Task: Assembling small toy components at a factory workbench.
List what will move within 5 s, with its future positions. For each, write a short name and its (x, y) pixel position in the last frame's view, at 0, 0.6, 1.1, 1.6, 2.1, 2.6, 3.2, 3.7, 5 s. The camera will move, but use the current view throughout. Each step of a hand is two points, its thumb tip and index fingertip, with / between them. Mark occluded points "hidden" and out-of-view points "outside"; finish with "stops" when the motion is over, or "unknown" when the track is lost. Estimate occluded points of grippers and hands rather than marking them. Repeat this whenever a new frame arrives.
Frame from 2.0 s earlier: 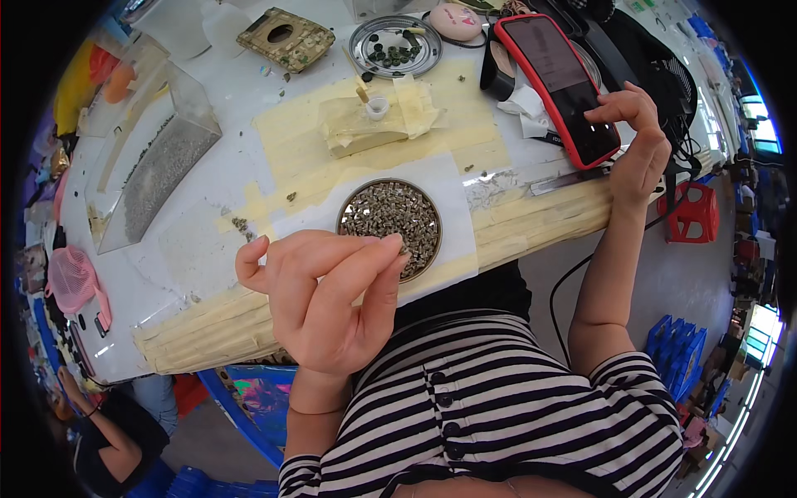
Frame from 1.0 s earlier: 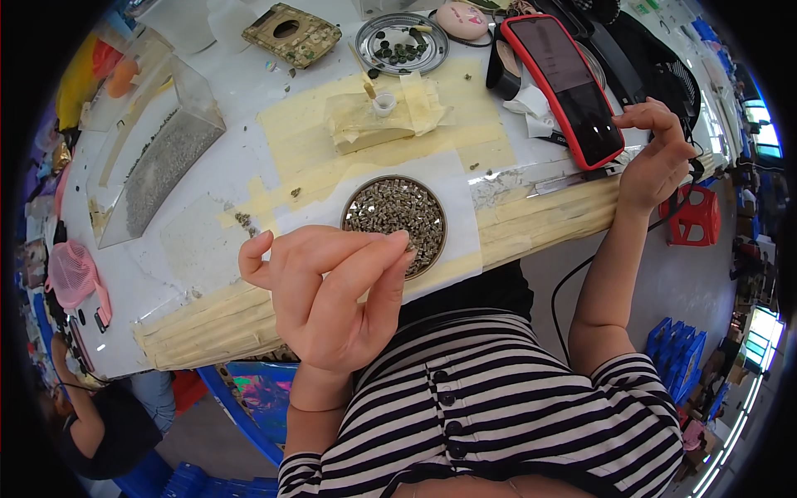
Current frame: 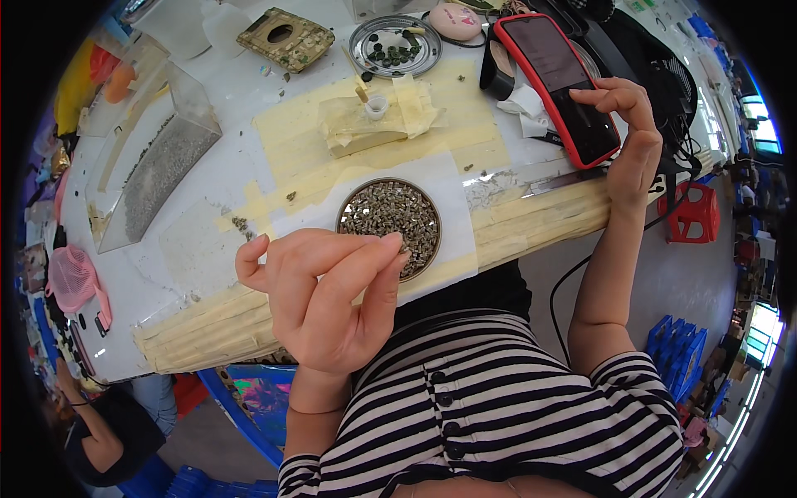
right hand: (655, 139)/(599, 102) (661, 136)/(604, 97) (651, 134)/(594, 101) (668, 135)/(609, 99) (678, 119)/(624, 100) (677, 124)/(620, 99) (665, 132)/(603, 98) (675, 110)/(625, 98) (649, 120)/(599, 113)

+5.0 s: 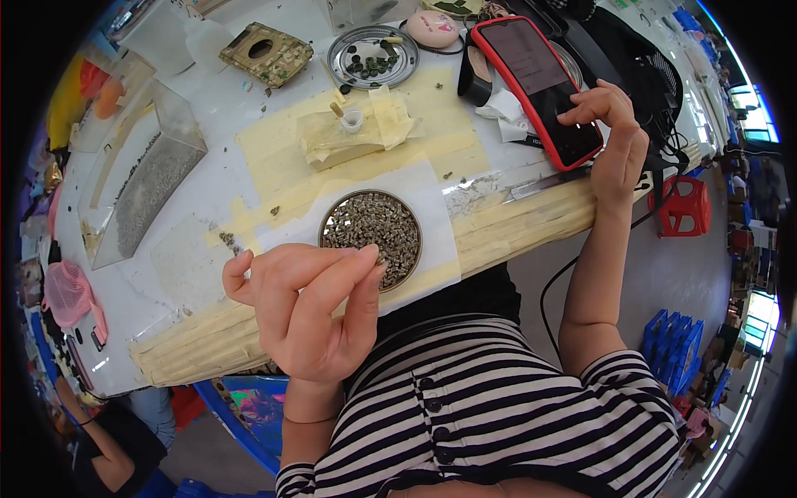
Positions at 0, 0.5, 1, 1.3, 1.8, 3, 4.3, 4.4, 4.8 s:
right hand: (630, 118)/(580, 114) (629, 112)/(582, 104) (645, 118)/(589, 105) (665, 135)/(601, 109) unknown

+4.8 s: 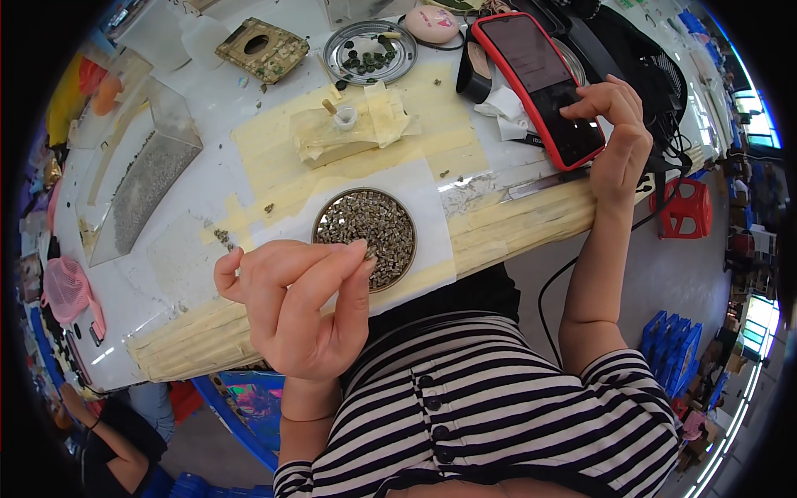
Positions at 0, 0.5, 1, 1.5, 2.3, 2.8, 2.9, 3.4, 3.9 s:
right hand: (632, 126)/(581, 107) (652, 139)/(590, 111) (646, 137)/(585, 110) (640, 139)/(579, 106) (633, 132)/(581, 109) (631, 131)/(578, 108) (634, 132)/(580, 107) (636, 131)/(584, 115) (660, 132)/(599, 110)

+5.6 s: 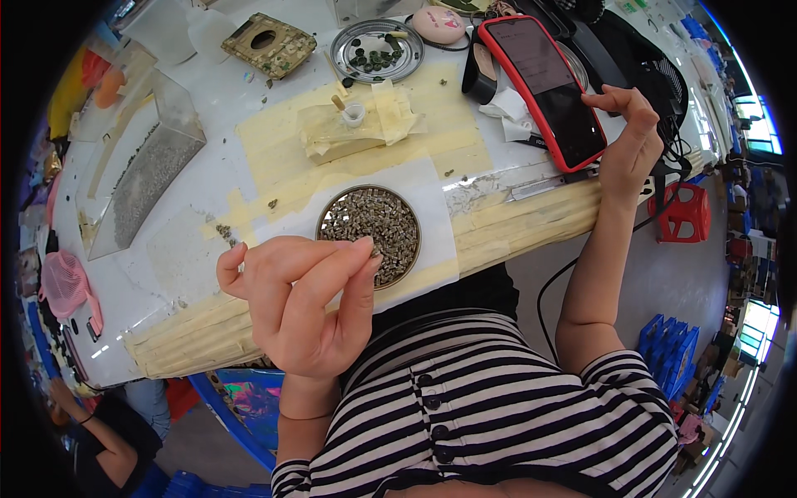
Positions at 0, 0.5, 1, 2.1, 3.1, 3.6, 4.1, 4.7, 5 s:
right hand: (651, 110)/(599, 98) (650, 108)/(596, 99) (648, 107)/(595, 99) (638, 129)/(586, 118) (655, 137)/(595, 116) (636, 140)/(586, 125) (649, 136)/(588, 114) (651, 139)/(589, 107) (644, 133)/(588, 104)

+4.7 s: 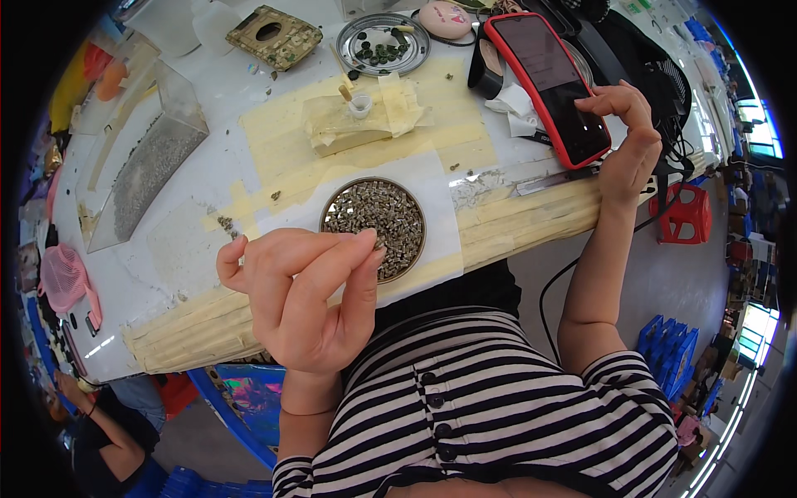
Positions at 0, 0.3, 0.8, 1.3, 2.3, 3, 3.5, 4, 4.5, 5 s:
right hand: (656, 137)/(594, 106) (649, 131)/(593, 103) (665, 138)/(608, 100) (644, 133)/(593, 112) (666, 143)/(607, 114) (654, 125)/(604, 81) (638, 107)/(591, 76) (675, 140)/(629, 90) (688, 154)/(618, 113) (680, 158)/(608, 119)

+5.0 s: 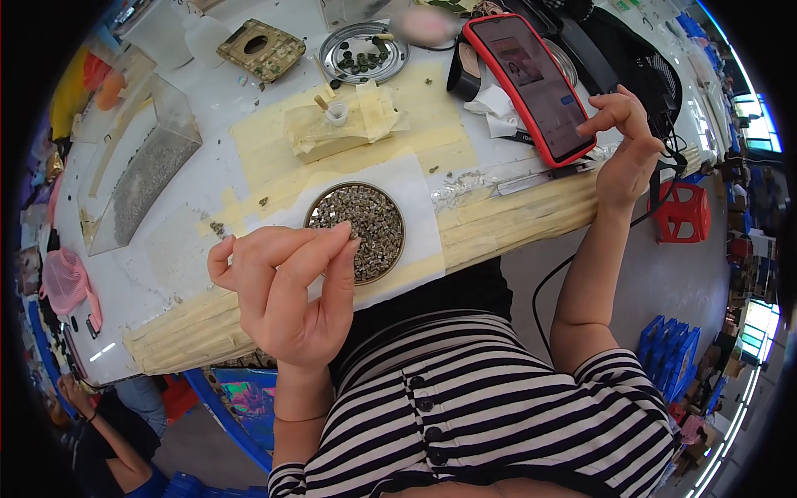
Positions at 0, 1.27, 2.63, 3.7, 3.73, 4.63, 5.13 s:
tiny olive-gray toy part: (354, 235) (351, 239) (353, 239) (375, 263) (373, 265) (398, 301) (402, 300)
left hand: (348, 239)/(345, 229) (342, 241)/(337, 231) (344, 243)/(338, 231) (365, 269)/(363, 258) (365, 271)/(363, 260) (388, 300)/(393, 292) (390, 298)/(393, 296)
right hand: (665, 149)/(592, 116) (643, 153)/(576, 120) (646, 138)/(583, 101) (394, 281)/(387, 239) (391, 286)/(384, 242) (392, 298)/(400, 284) (397, 293)/(406, 285)

